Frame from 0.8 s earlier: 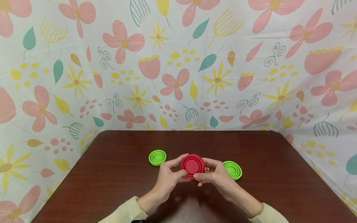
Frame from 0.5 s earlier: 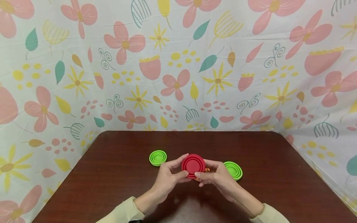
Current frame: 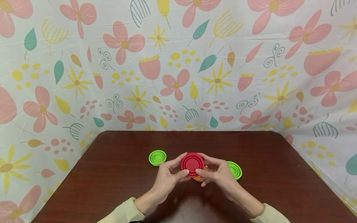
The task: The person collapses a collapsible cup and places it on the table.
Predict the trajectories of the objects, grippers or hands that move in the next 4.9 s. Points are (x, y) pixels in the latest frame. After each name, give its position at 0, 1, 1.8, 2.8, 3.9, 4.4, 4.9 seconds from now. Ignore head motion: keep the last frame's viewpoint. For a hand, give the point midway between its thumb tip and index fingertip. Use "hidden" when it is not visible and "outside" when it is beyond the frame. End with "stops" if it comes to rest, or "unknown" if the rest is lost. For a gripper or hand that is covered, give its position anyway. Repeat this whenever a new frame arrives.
red collapsible cup: (192, 165) (192, 165) (194, 161) (193, 164) (191, 167) (189, 164) (187, 154)
left hand: (194, 162) (194, 161) (194, 159) (195, 163) (194, 163) (192, 161) (187, 152)
right hand: (202, 162) (202, 161) (204, 162) (202, 167) (200, 165) (195, 164) (193, 153)

